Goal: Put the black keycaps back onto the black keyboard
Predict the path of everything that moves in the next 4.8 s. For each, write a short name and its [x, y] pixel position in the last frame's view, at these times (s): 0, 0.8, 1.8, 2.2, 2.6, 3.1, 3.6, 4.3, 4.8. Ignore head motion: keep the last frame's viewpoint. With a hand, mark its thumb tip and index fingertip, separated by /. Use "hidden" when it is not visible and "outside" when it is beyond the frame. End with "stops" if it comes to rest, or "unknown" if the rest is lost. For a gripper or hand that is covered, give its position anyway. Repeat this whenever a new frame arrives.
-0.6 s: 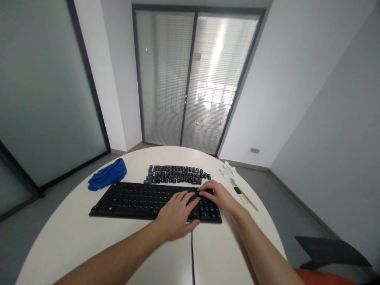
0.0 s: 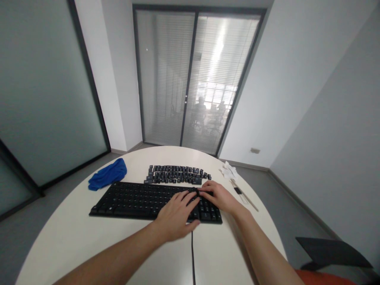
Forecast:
black keyboard: [157, 202] [157, 202] [157, 202] [157, 202] [158, 201] [165, 203] [177, 207] stops
black keycap: [209, 177] [209, 177] [209, 177] [209, 177] [209, 177] [209, 177] [209, 177] [210, 176] [211, 189]
left hand: [199, 222]/[200, 199] [199, 222]/[201, 199] [199, 223]/[202, 199] [199, 222]/[200, 199] [190, 210]/[194, 196] [187, 206]/[184, 193] [191, 214]/[186, 192] stops
right hand: [200, 193]/[197, 192] [201, 192]/[198, 195] [199, 190]/[197, 186] [199, 192]/[197, 187] [199, 187]/[194, 183] [206, 201]/[199, 188] [217, 183]/[214, 178] [212, 180]/[211, 177] [212, 190]/[210, 189]

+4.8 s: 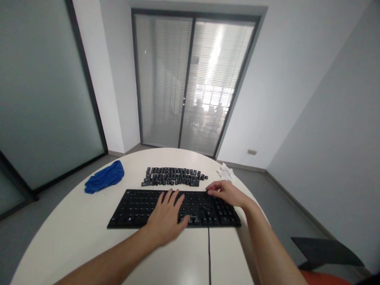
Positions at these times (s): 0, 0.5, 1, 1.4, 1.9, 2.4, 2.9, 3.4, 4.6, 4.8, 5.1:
black keycap: [207, 191] [210, 199] [209, 201] [209, 201] [209, 201] [208, 202] hidden hidden hidden hidden hidden
black keycap: [206, 177] [206, 177] [206, 177] [206, 177] [206, 177] [206, 177] [206, 177] [205, 177] [207, 191] stops
right hand: [208, 192]/[206, 191] [211, 202]/[209, 201] [211, 204]/[208, 202] [210, 205]/[208, 202] [211, 206]/[207, 203] [211, 206]/[208, 203] [212, 184]/[210, 176] [210, 187]/[206, 175] [211, 194]/[207, 191] [211, 196]/[207, 193] [211, 198]/[207, 194]

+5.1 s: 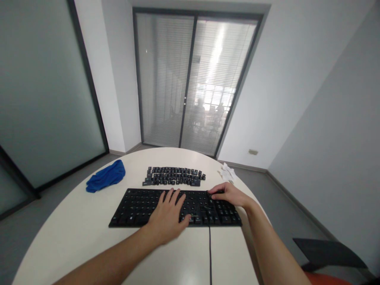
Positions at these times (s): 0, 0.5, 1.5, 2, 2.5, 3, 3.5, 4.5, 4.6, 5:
black keycap: [204, 178] [204, 178] [204, 178] [204, 178] [204, 178] [204, 178] [204, 178] [204, 177] [205, 178] [210, 184]
right hand: [212, 198]/[208, 194] [212, 198]/[208, 195] [210, 196]/[207, 189] [210, 196]/[207, 191] [210, 196]/[207, 191] [210, 196]/[207, 191] [210, 196]/[206, 191] [208, 186]/[205, 175] [208, 187]/[205, 178] [210, 186]/[209, 184]

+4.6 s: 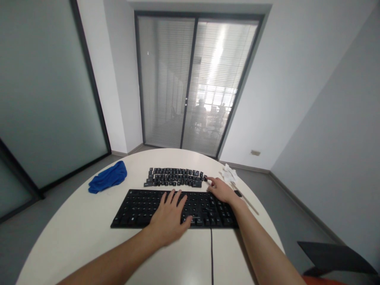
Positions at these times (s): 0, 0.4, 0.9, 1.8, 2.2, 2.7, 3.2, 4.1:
black keycap: [206, 179] [212, 185] [208, 193] [208, 201] [208, 202] hidden hidden hidden
right hand: [210, 188]/[206, 179] [211, 187]/[211, 185] [210, 196]/[207, 195] [209, 205]/[208, 202] [210, 205]/[208, 201] [207, 201]/[205, 191] [207, 202]/[206, 193] [210, 187]/[209, 189]

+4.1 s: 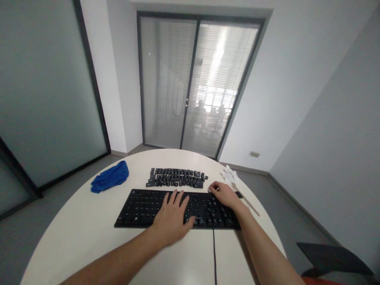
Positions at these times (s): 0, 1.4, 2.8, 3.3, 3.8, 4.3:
black keycap: [207, 177] [214, 186] [208, 197] stops
right hand: [211, 188]/[210, 190] [216, 189]/[214, 183] [206, 199]/[210, 198] [208, 196]/[208, 199] [210, 197]/[208, 196] [211, 198]/[209, 198]

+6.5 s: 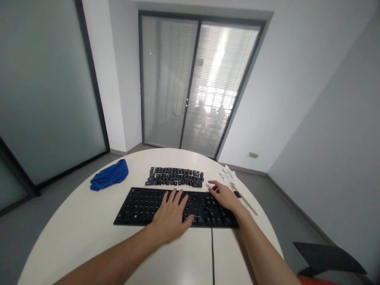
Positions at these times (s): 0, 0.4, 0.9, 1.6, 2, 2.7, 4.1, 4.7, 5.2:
black keycap: [202, 179] [202, 179] [207, 183] [206, 191] [205, 198] [204, 200] hidden hidden hidden
right hand: [210, 189]/[208, 183] [209, 190]/[203, 176] [209, 188]/[206, 182] [207, 192]/[205, 192] [206, 200]/[204, 200] [205, 203]/[204, 202] [203, 200]/[205, 195] stops

